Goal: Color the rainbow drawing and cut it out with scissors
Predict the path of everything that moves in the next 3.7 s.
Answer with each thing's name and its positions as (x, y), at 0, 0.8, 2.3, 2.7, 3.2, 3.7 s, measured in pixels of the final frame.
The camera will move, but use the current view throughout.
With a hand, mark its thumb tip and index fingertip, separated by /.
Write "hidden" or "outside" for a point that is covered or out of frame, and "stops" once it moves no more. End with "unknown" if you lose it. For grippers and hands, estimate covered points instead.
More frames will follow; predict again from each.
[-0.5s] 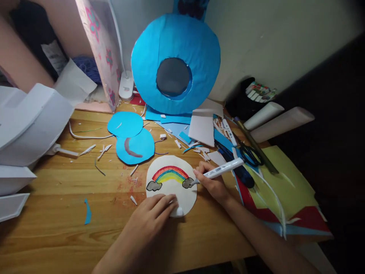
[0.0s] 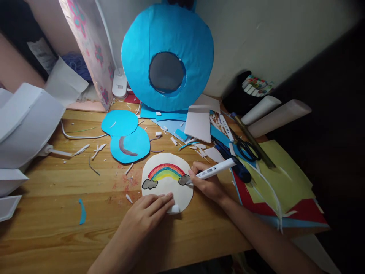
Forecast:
white marker pen: (213, 170) (210, 171) (183, 167) stops
left hand: (161, 211)/(177, 201) (159, 213)/(175, 204) (162, 217)/(172, 206) stops
right hand: (187, 171)/(197, 179) (176, 168)/(184, 174) (157, 172)/(166, 178) (158, 172)/(168, 178) (158, 174)/(168, 179) (157, 177)/(167, 182)

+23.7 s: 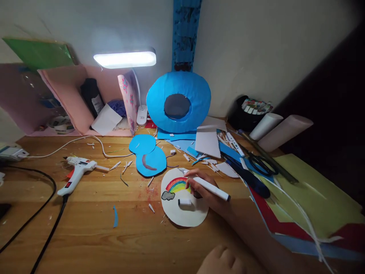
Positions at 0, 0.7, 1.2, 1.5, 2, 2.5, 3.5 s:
white marker pen: (208, 186) (214, 167) (210, 186) (205, 174) (201, 178) (201, 178) (241, 163)
left hand: outside/(241, 273) (214, 231)/(213, 210) (219, 234)/(218, 219) (218, 240)/(218, 218) (218, 243)/(221, 221) (219, 239)/(221, 219) (211, 215)/(210, 201)
right hand: (189, 179)/(185, 178) (195, 172)/(197, 182) (189, 188)/(189, 188) (184, 175)/(180, 174) (177, 183)/(183, 186) (177, 182)/(183, 186) (217, 155)/(216, 154)

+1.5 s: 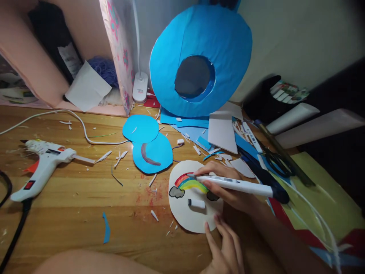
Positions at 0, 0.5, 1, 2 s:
white marker pen: (235, 185) (222, 185) (223, 185) (291, 176)
left hand: (233, 254)/(229, 223) (235, 261)/(233, 228) (236, 256)/(234, 227) (232, 233)/(227, 210)
right hand: (201, 182)/(195, 179) (189, 188)/(194, 190) (189, 186)/(195, 191) (252, 158)/(246, 156)

